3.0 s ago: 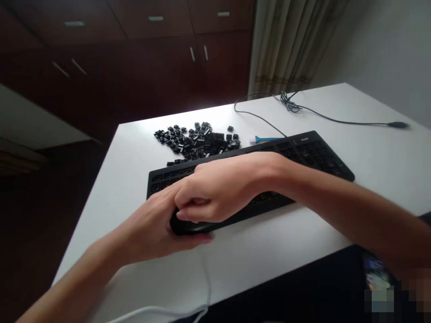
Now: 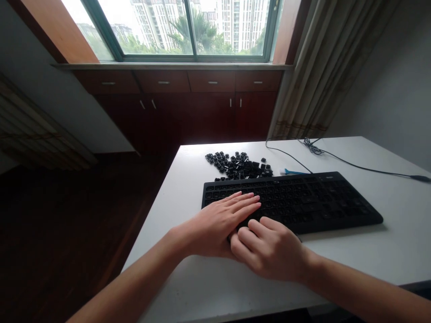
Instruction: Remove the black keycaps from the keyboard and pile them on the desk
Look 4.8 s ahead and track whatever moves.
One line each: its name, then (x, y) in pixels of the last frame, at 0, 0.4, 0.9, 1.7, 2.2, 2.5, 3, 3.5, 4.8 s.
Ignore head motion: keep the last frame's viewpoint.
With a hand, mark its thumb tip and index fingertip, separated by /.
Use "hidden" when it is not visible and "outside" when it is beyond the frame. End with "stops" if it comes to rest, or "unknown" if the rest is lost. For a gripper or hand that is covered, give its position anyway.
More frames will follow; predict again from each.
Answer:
black keycap puller with brush: hidden hidden (254, 228) (288, 246) (283, 238) (277, 225) (259, 239) hidden (305, 250)
left hand: (248, 250)/(264, 207) (248, 255)/(258, 199) (233, 217)/(242, 216) (241, 207)/(245, 195) (237, 203)/(237, 203) (237, 210)/(242, 208) (243, 217)/(223, 223) (243, 218)/(222, 222) (243, 205)/(228, 217)
right hand: (238, 238)/(239, 241) (250, 228)/(247, 228) (254, 229)/(257, 239) (251, 195)/(249, 219) (248, 202)/(244, 220) (255, 231)/(262, 239) (248, 238)/(259, 247) (245, 234)/(252, 243) (244, 232)/(247, 244)

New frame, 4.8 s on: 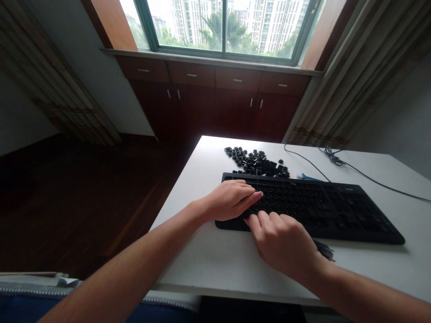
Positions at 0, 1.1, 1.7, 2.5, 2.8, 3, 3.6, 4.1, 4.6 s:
black keycap puller with brush: (319, 249) (318, 245) (320, 243) (345, 253) (304, 222) (288, 204) (281, 201) (278, 234) (256, 226)
left hand: (262, 196)/(244, 206) (262, 200)/(246, 208) (262, 199)/(245, 207) (261, 196)/(245, 207) (260, 189)/(253, 203) (264, 202)/(256, 208) (265, 228)/(256, 222) (258, 197)/(243, 203) (260, 201)/(244, 207)
right hand: (258, 223)/(260, 234) (256, 219)/(260, 231) (256, 221)/(261, 233) (265, 231)/(275, 244) (294, 196)/(283, 195) (300, 185)/(294, 173) (305, 169)/(284, 176) (262, 228)/(272, 242) (258, 230)/(266, 239)

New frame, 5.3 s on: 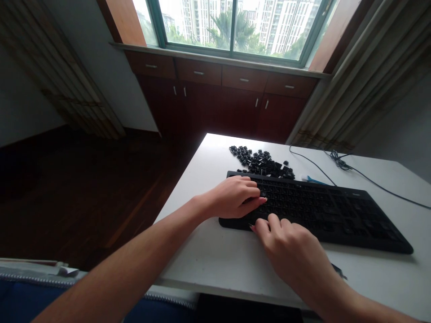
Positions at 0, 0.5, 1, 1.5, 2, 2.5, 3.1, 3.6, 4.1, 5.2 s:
black keycap puller with brush: (336, 269) (328, 249) (326, 241) (323, 234) (314, 205) (307, 182) (317, 198) (295, 209) (270, 214) (264, 216)
left hand: (265, 202)/(250, 207) (264, 193)/(261, 195) (262, 193)/(270, 193) (262, 199)/(273, 196) (263, 192)/(273, 189) (262, 186)/(262, 185) (262, 193)/(259, 195) (260, 197)/(253, 201) (259, 194)/(250, 199) (259, 193)/(250, 198)
right hand: (267, 228)/(267, 238) (256, 219)/(265, 232) (266, 218)/(262, 225) (263, 219)/(264, 227) (277, 190)/(284, 206) (304, 146)/(310, 148) (300, 159)/(298, 161) (276, 208)/(278, 213) (269, 212)/(271, 218) (265, 215)/(271, 222)

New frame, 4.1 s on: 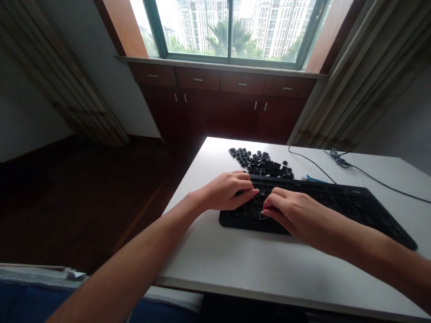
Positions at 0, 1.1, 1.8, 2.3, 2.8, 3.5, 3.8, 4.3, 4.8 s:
black keycap puller with brush: (268, 213) (262, 214) (266, 219) (258, 224) (332, 266) (334, 255) (329, 256) (323, 251) (319, 245)
left hand: (257, 193)/(250, 199) (258, 192)/(249, 198) (257, 192)/(250, 197) (258, 192)/(251, 198) (258, 192)/(250, 198) (257, 193)/(248, 198) (257, 193)/(249, 198) (259, 190)/(252, 196) (260, 193)/(261, 199)
right hand: (267, 211)/(270, 216) (264, 214)/(270, 221) (267, 222)/(274, 235) (269, 232)/(267, 242) (270, 232)/(262, 243) (263, 224)/(264, 232) (256, 221)/(263, 231) (255, 218)/(263, 229) (256, 210)/(262, 220)

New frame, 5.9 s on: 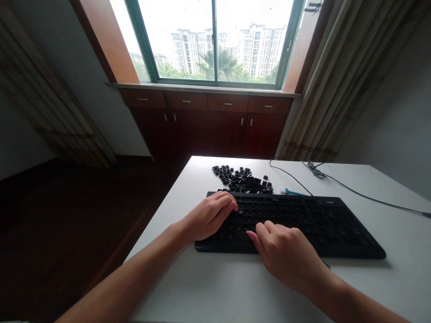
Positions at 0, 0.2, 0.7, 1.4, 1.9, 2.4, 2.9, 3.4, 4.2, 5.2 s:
black keycap puller with brush: (326, 264) (326, 264) (327, 260) (273, 190) (275, 195) (282, 188) (292, 185) (289, 194) (298, 193) (285, 207)
left hand: (233, 205)/(238, 213) (234, 206)/(238, 214) (234, 205)/(238, 213) (240, 192)/(240, 192) (229, 187)/(230, 187) (244, 180)/(237, 183) (242, 180)/(239, 180) (240, 192)/(244, 192) (232, 200)/(234, 201) (218, 214)/(228, 205)
right hand: (253, 234)/(261, 244) (252, 233)/(262, 243) (252, 233)/(261, 243) (270, 194)/(272, 191) (276, 198)/(266, 189) (278, 191)/(275, 183) (284, 185)/(283, 176) (276, 194)/(293, 204) (291, 186)/(286, 179) (274, 204)/(272, 196)

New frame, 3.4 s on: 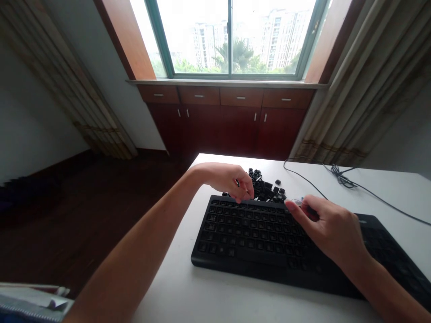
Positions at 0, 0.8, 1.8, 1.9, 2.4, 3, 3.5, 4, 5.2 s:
black keycap puller with brush: (308, 209) (320, 210) (301, 226) (301, 227) (299, 229) (300, 228) (315, 209) (319, 201) (221, 185)
left hand: (246, 200)/(251, 200) (236, 210)/(239, 209) (220, 223)/(231, 214) (220, 220)/(231, 213) (218, 224)/(226, 221) (219, 224)/(225, 218) (218, 225)/(227, 220) (219, 224)/(226, 222) (211, 197)/(214, 197)
right hand: (290, 207)/(311, 221) (310, 199)/(304, 190) (286, 220)/(285, 210) (286, 221)/(284, 211) (286, 224)/(282, 215) (291, 227)/(291, 213) (303, 216)/(316, 189) (332, 199)/(315, 179) (202, 168)/(205, 191)

